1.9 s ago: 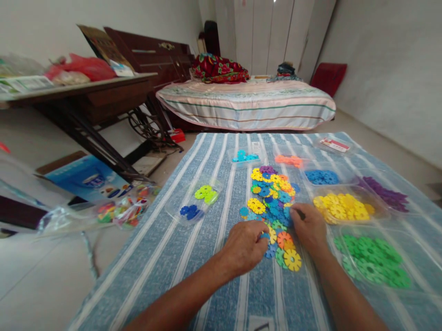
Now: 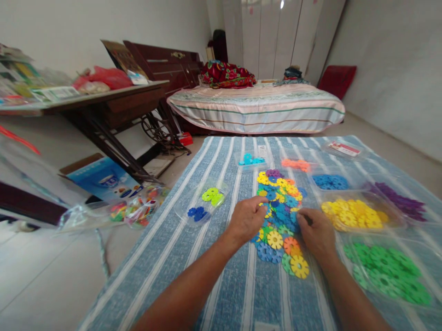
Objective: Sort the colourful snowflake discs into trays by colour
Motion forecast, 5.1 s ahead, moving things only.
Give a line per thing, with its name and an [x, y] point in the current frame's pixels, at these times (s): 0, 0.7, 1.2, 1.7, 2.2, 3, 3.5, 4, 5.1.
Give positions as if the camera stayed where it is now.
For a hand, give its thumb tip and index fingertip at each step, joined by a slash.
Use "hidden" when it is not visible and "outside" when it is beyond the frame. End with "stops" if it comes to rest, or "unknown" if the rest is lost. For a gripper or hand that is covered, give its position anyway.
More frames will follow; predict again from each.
small turquoise snowflake disc: [263, 205] [249, 153] hidden hidden hidden hidden hidden hidden hidden
blue snowflake disc: hidden [251, 232] [251, 232] [252, 231] [249, 227] [260, 217] [271, 212] hidden hidden
left hand: [263, 208]/[269, 203] [252, 158]/[249, 151] [256, 206]/[258, 209] [251, 237]/[252, 233] [249, 234]/[252, 232] [261, 224]/[267, 214] [273, 217]/[274, 212] unknown

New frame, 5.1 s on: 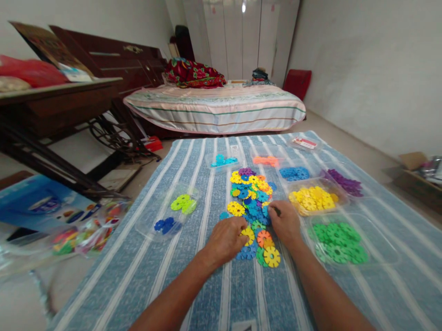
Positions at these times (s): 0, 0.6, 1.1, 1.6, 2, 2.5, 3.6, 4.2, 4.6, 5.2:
yellow snowflake disc: [271, 257] [271, 257] [271, 257] [274, 255] [275, 255] [267, 242] hidden hidden hidden hidden
left hand: [245, 239]/[245, 236] [283, 203]/[286, 200] [272, 251]/[267, 248] [275, 262]/[269, 250] [273, 261]/[271, 255] [269, 248]/[270, 242] [245, 233]/[245, 232] [236, 230]/[233, 231] [225, 234]/[227, 234] [237, 226]/[236, 229]

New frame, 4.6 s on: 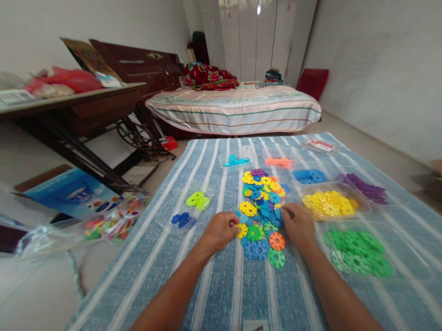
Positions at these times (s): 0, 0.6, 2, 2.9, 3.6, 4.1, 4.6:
yellow snowflake disc: [248, 209] [248, 209] [248, 208] [250, 211] [250, 210] [257, 203] hidden
left hand: [238, 231]/[239, 231] [249, 224]/[248, 227] [245, 207]/[242, 206] [254, 211]/[248, 211] [253, 211]/[246, 211] [257, 202]/[252, 202] [304, 184]/[300, 184]

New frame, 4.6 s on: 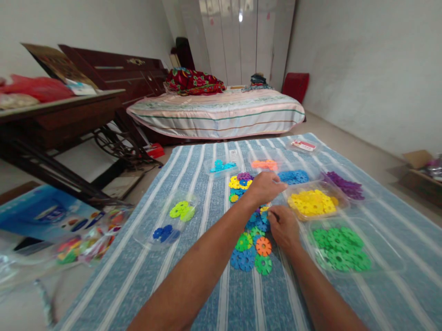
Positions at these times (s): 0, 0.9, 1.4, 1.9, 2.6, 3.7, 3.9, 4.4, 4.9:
small orange snowflake disc: hidden hidden hidden hidden hidden [265, 203] [261, 202] [269, 194] hidden
left hand: [287, 188]/[284, 187] [234, 217]/[235, 214] [236, 218]/[234, 218] [229, 210]/[229, 205] [278, 189]/[278, 184] [261, 214]/[263, 213] [258, 210]/[259, 210] [268, 195]/[270, 194] [255, 222]/[254, 213]
right hand: [271, 212]/[267, 215] [270, 214]/[270, 219] [269, 213]/[269, 219] [270, 214]/[269, 218] [269, 214]/[270, 220] [275, 214]/[271, 201] stops

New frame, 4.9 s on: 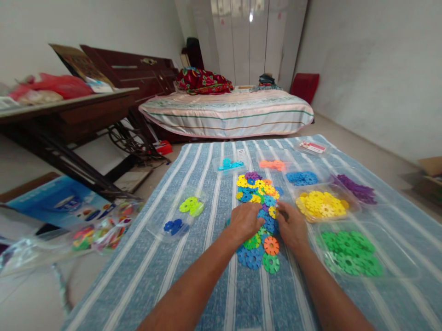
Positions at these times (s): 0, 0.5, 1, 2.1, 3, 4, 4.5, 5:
small turquoise snowflake disc: [262, 215] [262, 214] [227, 157] hidden hidden hidden hidden hidden
small turquoise snowflake disc: [230, 221] [230, 221] [230, 221] [231, 223] [231, 225] [230, 167] hidden hidden
left hand: [263, 220]/[262, 211] [263, 220]/[263, 215] [234, 159]/[230, 156] [225, 224]/[228, 223] [225, 228]/[228, 226] [231, 164]/[229, 167] [246, 233]/[242, 230] [245, 229]/[240, 227]

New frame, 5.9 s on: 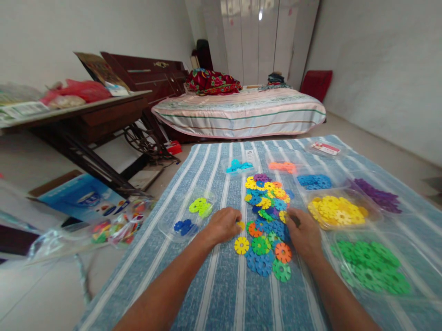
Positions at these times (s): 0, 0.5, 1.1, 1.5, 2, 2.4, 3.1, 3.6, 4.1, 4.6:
yellow snowflake disc: [242, 246] [242, 246] [243, 248] [305, 206] hidden hidden hidden hidden hidden hidden
green snowflake disc: [259, 246] [259, 246] [259, 246] [259, 246] [259, 246] [262, 247] [295, 241] hidden hidden hidden
left hand: [237, 229]/[239, 227] [239, 234]/[239, 230] [238, 251]/[234, 246] [296, 210]/[285, 208] [263, 238]/[261, 237] [260, 251]/[258, 244] [299, 237]/[295, 233] [263, 244]/[261, 241] [262, 253]/[259, 244] [258, 242]/[257, 241]

